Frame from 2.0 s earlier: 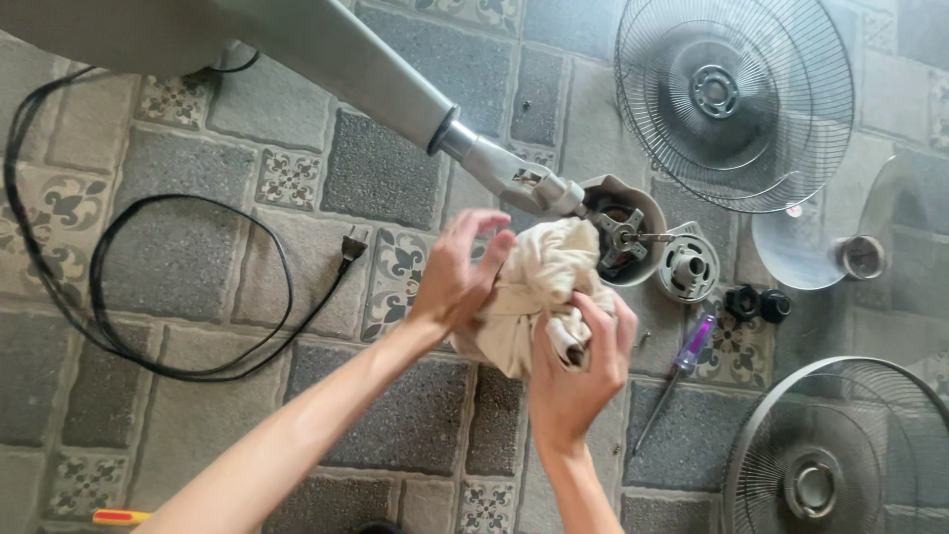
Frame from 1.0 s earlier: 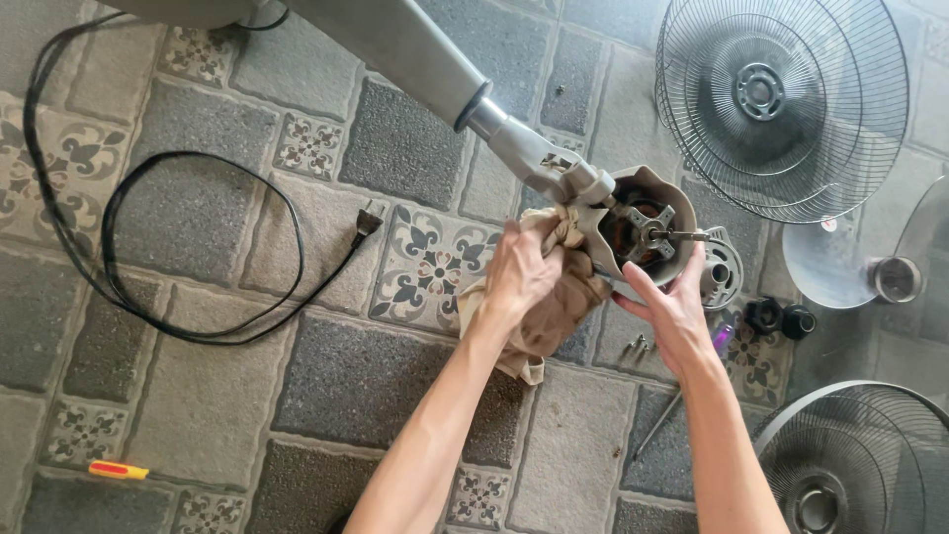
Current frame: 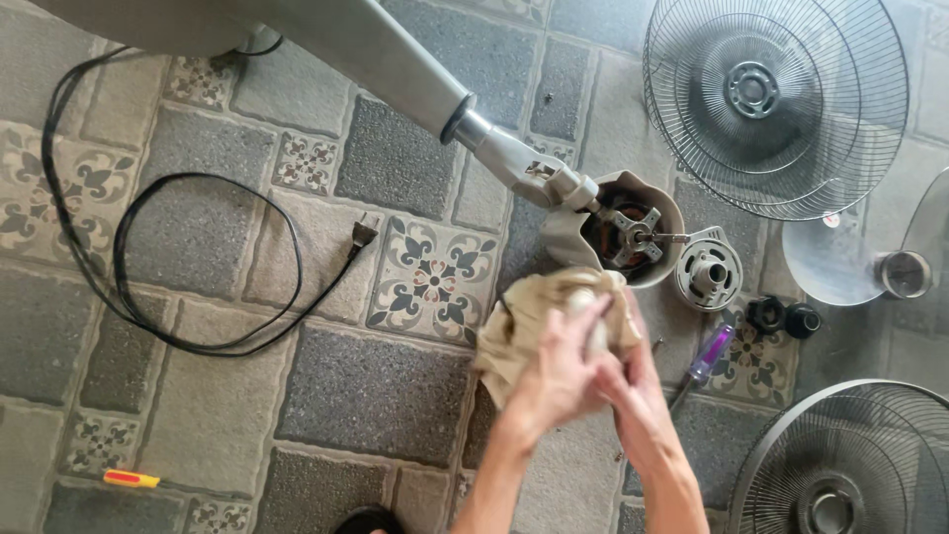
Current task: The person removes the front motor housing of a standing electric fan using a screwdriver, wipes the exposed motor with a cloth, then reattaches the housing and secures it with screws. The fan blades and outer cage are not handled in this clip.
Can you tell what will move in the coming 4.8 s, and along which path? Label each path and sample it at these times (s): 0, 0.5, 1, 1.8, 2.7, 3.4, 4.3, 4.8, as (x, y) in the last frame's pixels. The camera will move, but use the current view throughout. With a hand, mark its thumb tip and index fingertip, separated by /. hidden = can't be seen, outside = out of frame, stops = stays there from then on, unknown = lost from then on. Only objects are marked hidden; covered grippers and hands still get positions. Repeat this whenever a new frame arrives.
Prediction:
beige cloth rag: (541, 326) (893, 281) (621, 158) (635, 158) (683, 174) (672, 156) (651, 155) (664, 154)
grey standing fan with exposed motor head: (623, 231) (623, 231) (610, 231) (604, 232) (597, 232) (589, 235) (586, 226) (585, 225)
left hand: (600, 356)/(595, 300) (589, 282)/(530, 240) (600, 262)/(531, 226) (588, 266)/(524, 226) (580, 269)/(519, 225) (586, 265)/(524, 221) (578, 254)/(520, 221) (579, 253)/(519, 218)
right hand: (607, 367)/(633, 292) (905, 239)/(912, 193) (614, 146)/(576, 131) (629, 174)/(601, 155) (664, 211)/(660, 194) (614, 183)/(616, 175) (628, 193)/(641, 157) (619, 185)/(634, 178)

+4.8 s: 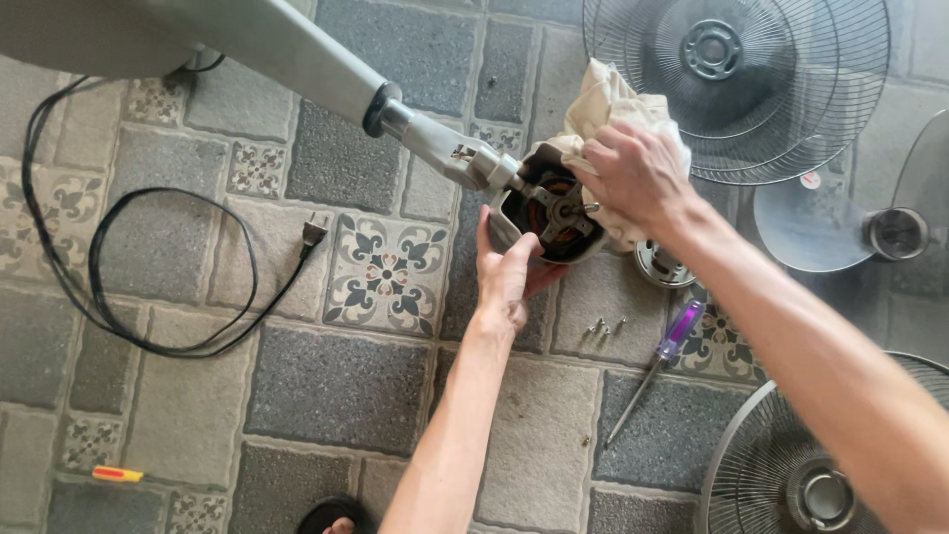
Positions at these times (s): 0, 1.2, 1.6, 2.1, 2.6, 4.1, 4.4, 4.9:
beige cloth rag: (620, 126) (790, 337) (430, 342) (382, 271) (438, 271) (432, 252) (417, 274) (381, 344)
left hand: (536, 237)/(483, 206) (590, 338)/(607, 309) (436, 304)/(439, 314) (385, 231)/(409, 195) (425, 225)/(445, 158) (448, 159)/(478, 154) (435, 164)/(484, 139) (505, 241)/(509, 211)
right hand: (576, 163)/(594, 155) (795, 298)/(766, 273) (493, 315)/(474, 299) (483, 317)/(470, 309) (497, 319)/(486, 305) (462, 246)/(473, 188) (404, 310)/(399, 269) (659, 288)/(653, 277)

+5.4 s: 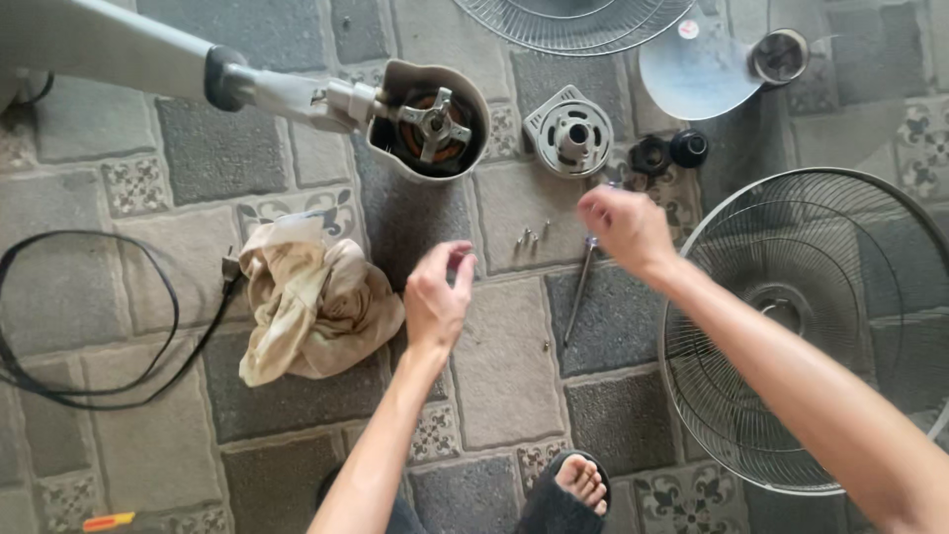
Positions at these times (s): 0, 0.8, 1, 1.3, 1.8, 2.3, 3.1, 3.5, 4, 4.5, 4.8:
round slotted front motor cover: (569, 135) (550, 151) (557, 123) (550, 104) (524, 47) (788, 75) (452, 152) (461, 145) (448, 147) (467, 133) (460, 139)
left hand: (471, 261)/(467, 250) (463, 276)/(465, 275) (450, 264)/(461, 261) (433, 238)/(451, 232) (487, 167)/(484, 163) (522, 154)/(489, 138) (384, 179)/(383, 168) (427, 196)/(425, 200) (423, 199)/(410, 210) (421, 194)/(417, 204) (430, 212)/(425, 223)
right hand: (589, 214)/(586, 207) (532, 189)/(581, 110) (579, 125)/(559, 126) (666, 77)/(560, 106) (541, 183)/outside (766, 157)/(712, 94) (504, 144)/(497, 138) (476, 113)/(457, 96) (462, 104)/(453, 94) (502, 107)/(496, 104) (467, 101)/(464, 93)

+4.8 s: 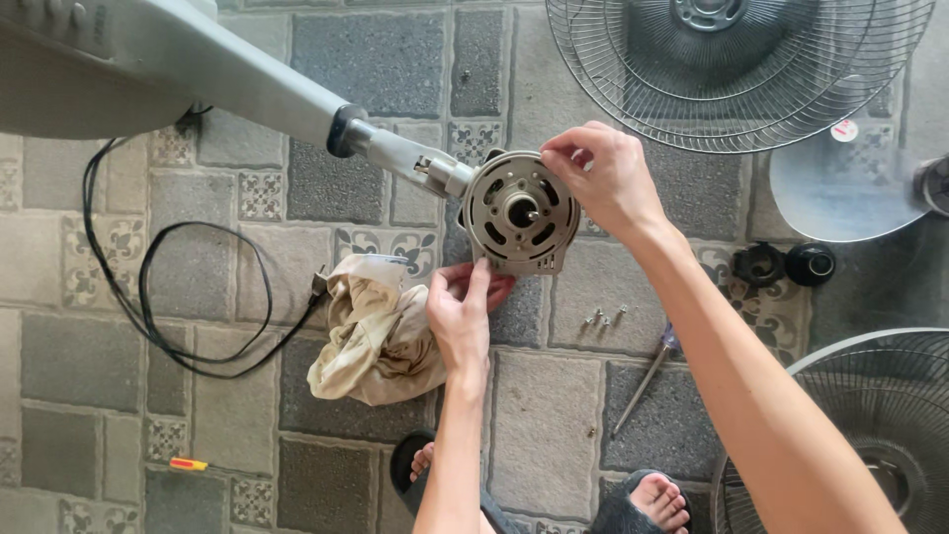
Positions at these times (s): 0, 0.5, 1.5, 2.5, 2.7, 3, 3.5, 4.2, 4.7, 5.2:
round slotted front motor cover: (520, 212) (522, 213) (520, 213) (543, 213) (539, 213) (536, 212) (523, 206) (524, 213) (529, 214) (547, 215)
left hand: (482, 260)/(478, 264) (478, 263)/(461, 254) (548, 262)/(547, 269) (578, 276)/(493, 205) (576, 274)/(491, 202) (572, 272)/(482, 205) (534, 264)/(474, 248) (508, 265)/(504, 265) (483, 250)/(479, 246) (539, 285)/(530, 277)
right hand: (546, 157)/(546, 146) (569, 146)/(568, 144) (544, 143)/(542, 124) (600, 216)/(600, 194) (597, 216)/(596, 193) (592, 209)/(594, 192) (536, 164)/(531, 139) (515, 164)/(510, 148) (555, 170)/(557, 154) (545, 157)/(539, 145)

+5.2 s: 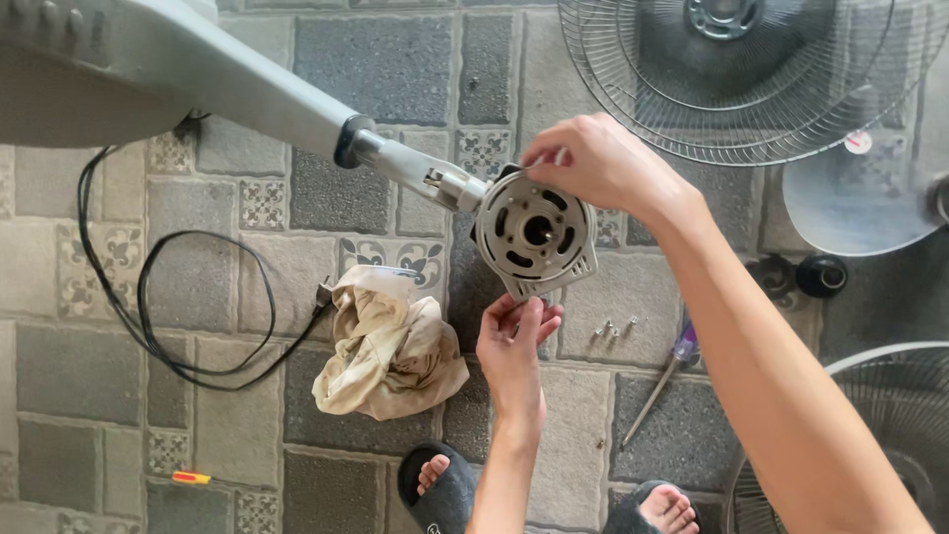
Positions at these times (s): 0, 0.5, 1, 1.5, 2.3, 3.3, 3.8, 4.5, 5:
round slotted front motor cover: (535, 231) (530, 230) (523, 242) (509, 229) (516, 233) (501, 241) (501, 241) (525, 237) (508, 230)
left hand: (529, 303)/(519, 293) (514, 289)/(508, 283) (470, 262)/(450, 247) (457, 253)/(438, 242) (493, 287)/(483, 278) (405, 276)/(416, 302) (227, 336)/(266, 334) (494, 298)/(484, 287) (450, 249)/(442, 231)
right hand: (534, 175)/(528, 161) (540, 175)/(535, 162) (566, 213)/(560, 197) (557, 203)/(553, 183) (543, 185)/(533, 167) (572, 176)/(566, 163) (577, 186)/(571, 173) (553, 190)/(549, 175) (564, 221)/(567, 215)

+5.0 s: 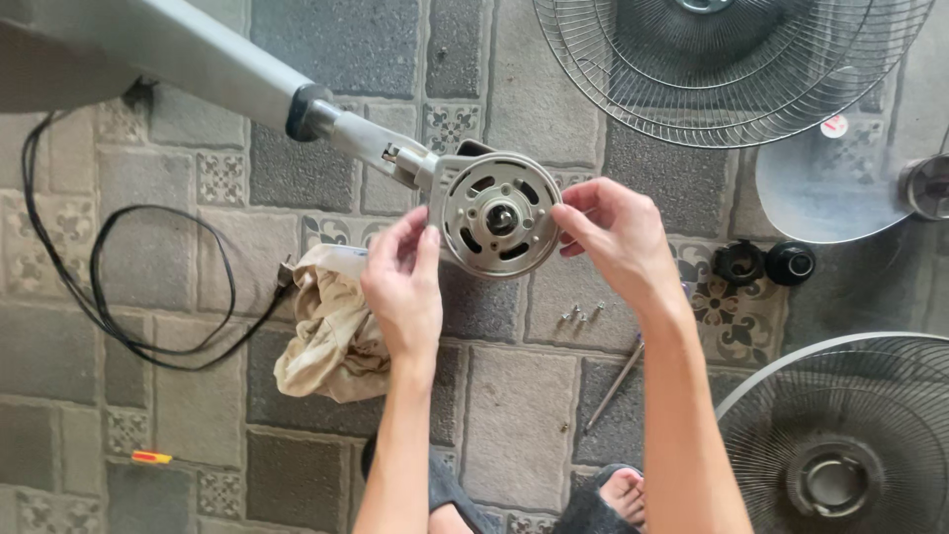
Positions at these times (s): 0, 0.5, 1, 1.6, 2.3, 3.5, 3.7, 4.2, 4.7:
round slotted front motor cover: (497, 215) (484, 213) (486, 212) (489, 202) (510, 205) (499, 214) (503, 215) (497, 214) (495, 194)
left hand: (433, 233)/(426, 213) (415, 201)/(412, 175) (416, 209)/(403, 185) (429, 230)/(419, 204) (443, 224)/(416, 200) (521, 165)/(529, 149) (528, 168)/(535, 152) (523, 171)/(527, 157) (418, 144)/(412, 123)
right hand: (557, 208)/(559, 201) (541, 244)/(544, 240) (547, 238)/(551, 229) (549, 194)/(553, 172) (629, 168)/(624, 152) (543, 242)/(545, 236) (545, 244)/(546, 238) (545, 242)/(545, 235) (608, 217)/(604, 211)

